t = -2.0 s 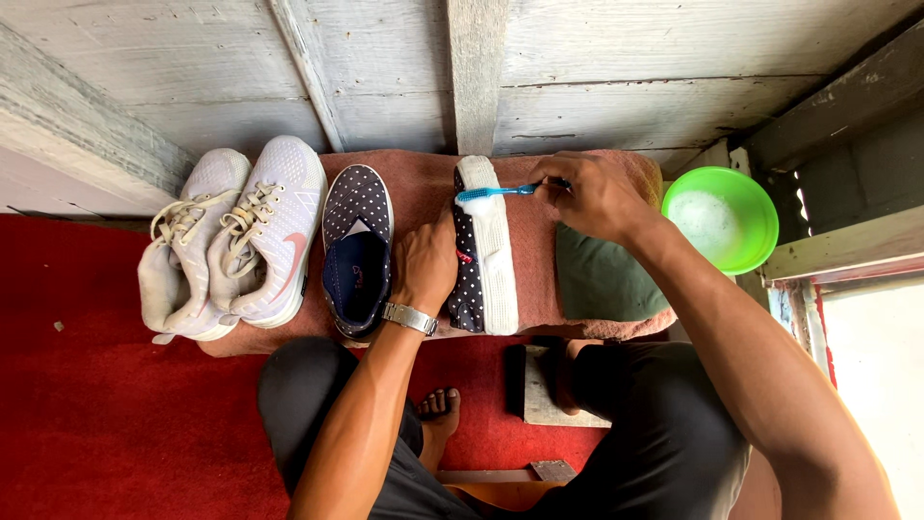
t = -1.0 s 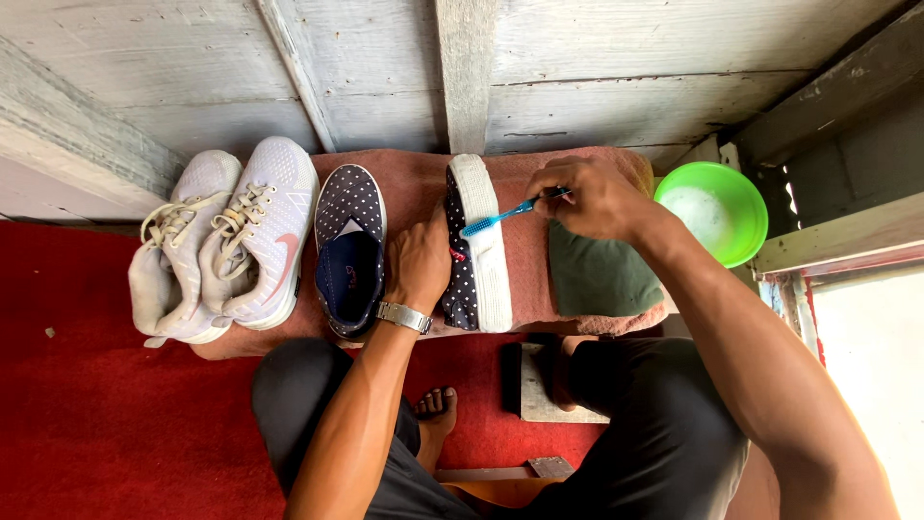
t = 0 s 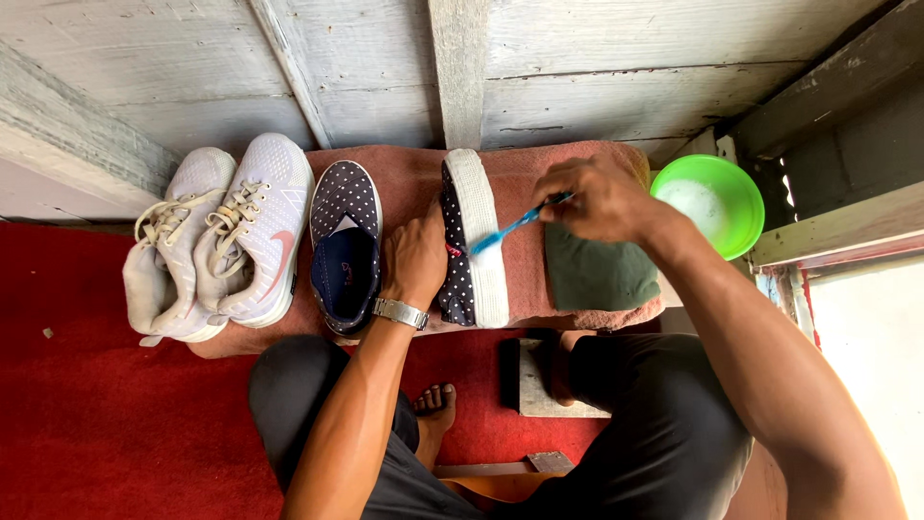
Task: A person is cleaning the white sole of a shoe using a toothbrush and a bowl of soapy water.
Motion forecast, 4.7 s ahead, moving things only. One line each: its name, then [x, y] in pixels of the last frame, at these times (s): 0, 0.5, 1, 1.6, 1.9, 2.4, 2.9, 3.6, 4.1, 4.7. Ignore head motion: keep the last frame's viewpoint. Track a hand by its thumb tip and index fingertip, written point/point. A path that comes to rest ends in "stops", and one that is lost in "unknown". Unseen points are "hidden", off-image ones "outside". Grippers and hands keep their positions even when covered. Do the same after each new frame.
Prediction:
blue toothbrush: [518, 222] [525, 228] [529, 232] [525, 245] [524, 256] [527, 257] [516, 281] [529, 249] [538, 310] [528, 285]
right hand: [541, 209]/[524, 201] [546, 220]/[534, 212] [549, 219]/[543, 216] [540, 237]/[535, 235] [542, 246]/[528, 243] [542, 250]/[541, 245] [524, 268]/[521, 265] [545, 238]/[542, 230] [551, 291]/[538, 289] [546, 270]/[530, 270]

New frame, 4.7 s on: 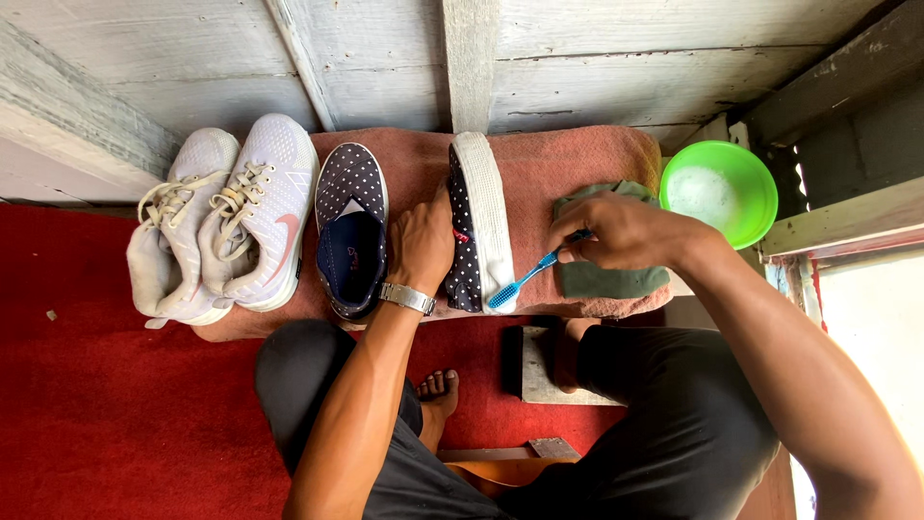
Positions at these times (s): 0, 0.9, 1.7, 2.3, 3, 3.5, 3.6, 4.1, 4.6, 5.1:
blue toothbrush: [536, 270] [528, 248] [529, 207] [537, 205] [531, 173] [530, 202] [536, 174] [534, 160] [535, 217] [533, 202]
right hand: [555, 255]/[539, 255] [547, 234]/[537, 231] [555, 199]/[550, 197] [563, 194]/[554, 194] [559, 168]/[556, 167] [556, 190]/[554, 189] [571, 168]/[567, 170] [569, 161]/[562, 158] [559, 209]/[550, 209] [560, 195]/[555, 196]

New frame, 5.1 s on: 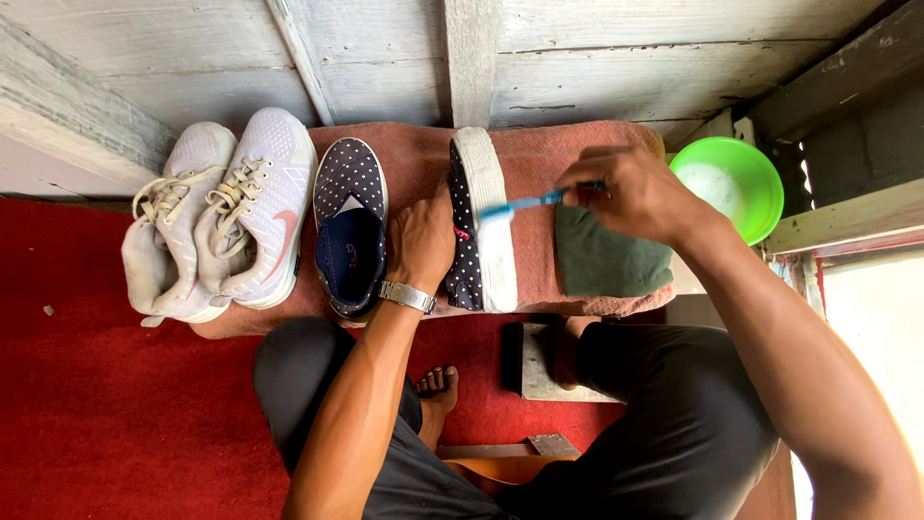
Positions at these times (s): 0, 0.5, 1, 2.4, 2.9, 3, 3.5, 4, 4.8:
blue toothbrush: [536, 201] [525, 146] [520, 135] [530, 135] [536, 126] [542, 125] [551, 124] [537, 172] [534, 188]
left hand: [440, 206]/[446, 186] [439, 203]/[447, 195] [441, 201]/[449, 198] [447, 202]/[464, 180] [444, 197]/[454, 162] [446, 192]/[455, 148] [441, 197]/[452, 146] [442, 191]/[456, 154] [429, 202]/[440, 189]
right hand: [563, 194]/[558, 195] [553, 146]/[549, 142] [546, 137]/[543, 133] [561, 137]/[555, 136] [568, 125]/[560, 119] [570, 123]/[564, 115] [580, 124]/[577, 122] [560, 164]/[556, 160] [557, 183]/[551, 180]

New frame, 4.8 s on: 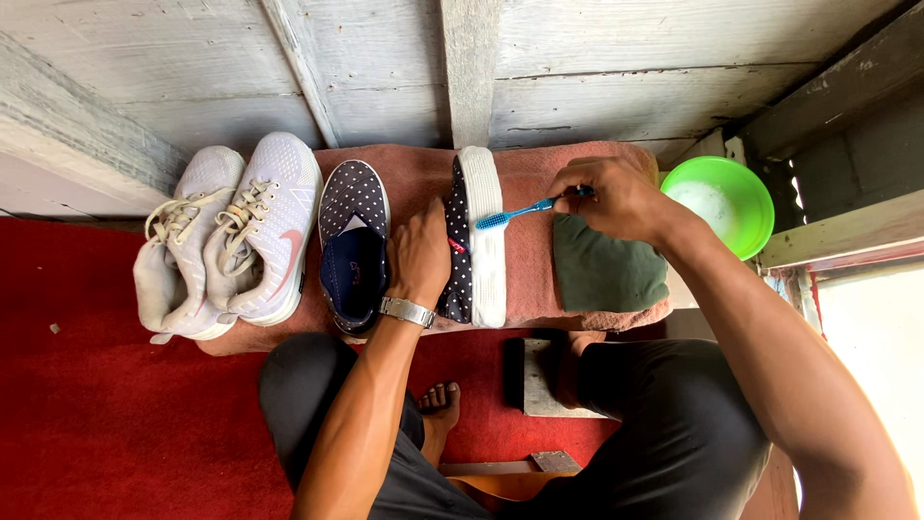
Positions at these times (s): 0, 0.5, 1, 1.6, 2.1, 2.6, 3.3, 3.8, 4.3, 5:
blue toothbrush: [531, 208] [530, 207] [532, 198] [528, 233] [537, 198] [534, 204] [536, 205] [523, 236] [522, 253] [521, 256]
right hand: [554, 203]/[548, 201] [553, 204]/[550, 200] [558, 193]/[554, 190] [554, 225]/[548, 224] [564, 192]/[559, 186] [553, 197]/[555, 195] [556, 200]/[555, 198] [544, 226]/[532, 222] [544, 239]/[532, 241] [539, 246]/[535, 246]

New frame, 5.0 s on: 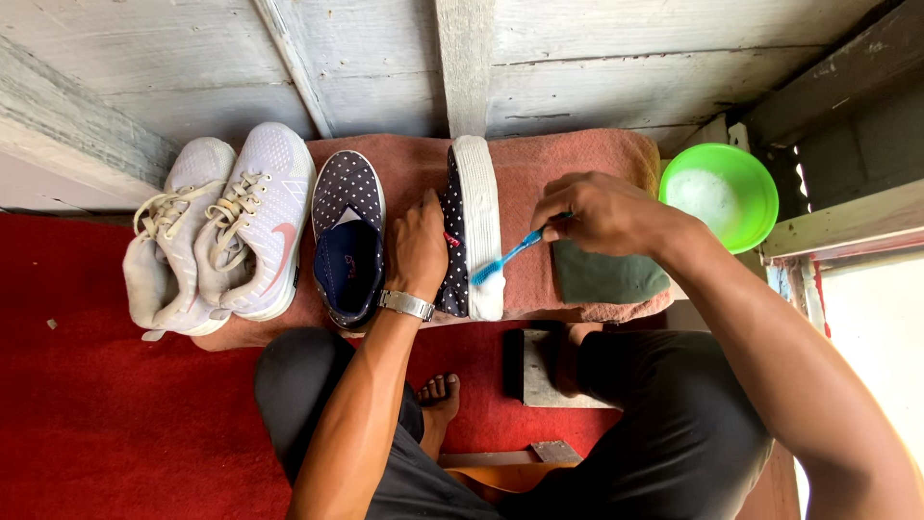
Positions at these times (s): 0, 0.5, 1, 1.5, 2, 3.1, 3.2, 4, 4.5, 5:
blue toothbrush: [520, 247] [525, 211] [530, 162] [519, 266] [524, 225] [530, 223] [522, 218] [570, 267] [641, 197] [781, 194]
right hand: [538, 236]/[534, 236] [552, 205]/[540, 202] [564, 169]/[558, 168] [544, 253]/[528, 255] [553, 219]/[538, 219] [557, 222]/[555, 218] [552, 218]/[554, 217] [598, 249]/[589, 253] [690, 203]/[665, 216] [815, 234]/[801, 217]

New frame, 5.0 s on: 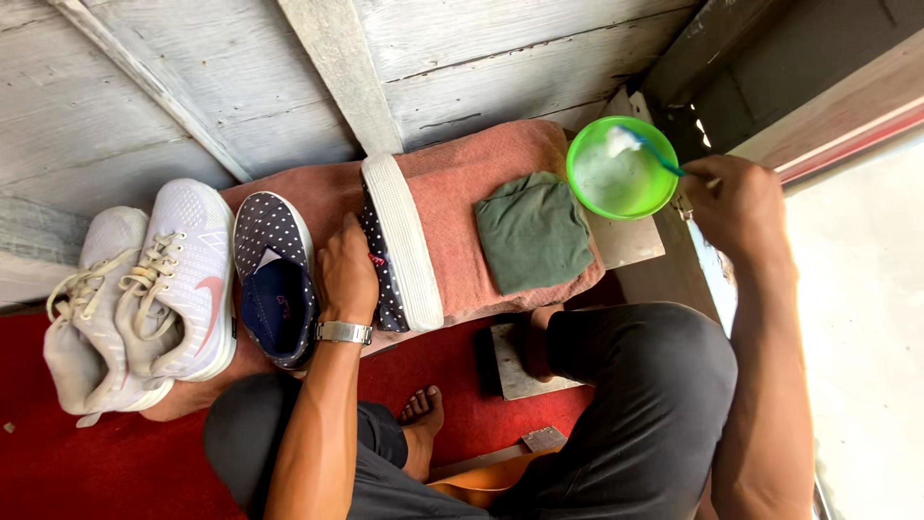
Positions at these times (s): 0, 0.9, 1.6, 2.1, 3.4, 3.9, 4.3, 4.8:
blue toothbrush: [658, 155] [661, 163] [632, 180] [624, 189] [652, 164] [642, 176] [554, 106] [422, 168]
left hand: [351, 240]/[354, 218] [349, 242]/[355, 235] [350, 239]/[357, 236] [348, 243]/[357, 238] [347, 242]/[351, 223] [335, 240]/[342, 225] [345, 245]/[342, 216] [366, 248]/[349, 217]
right hand: [694, 184]/[680, 171] [688, 188]/[680, 169] [667, 201]/[649, 186] [658, 205]/[646, 197] [694, 199]/[676, 194] [681, 213]/[665, 193] [605, 145]/[583, 127] [447, 171]/[460, 175]

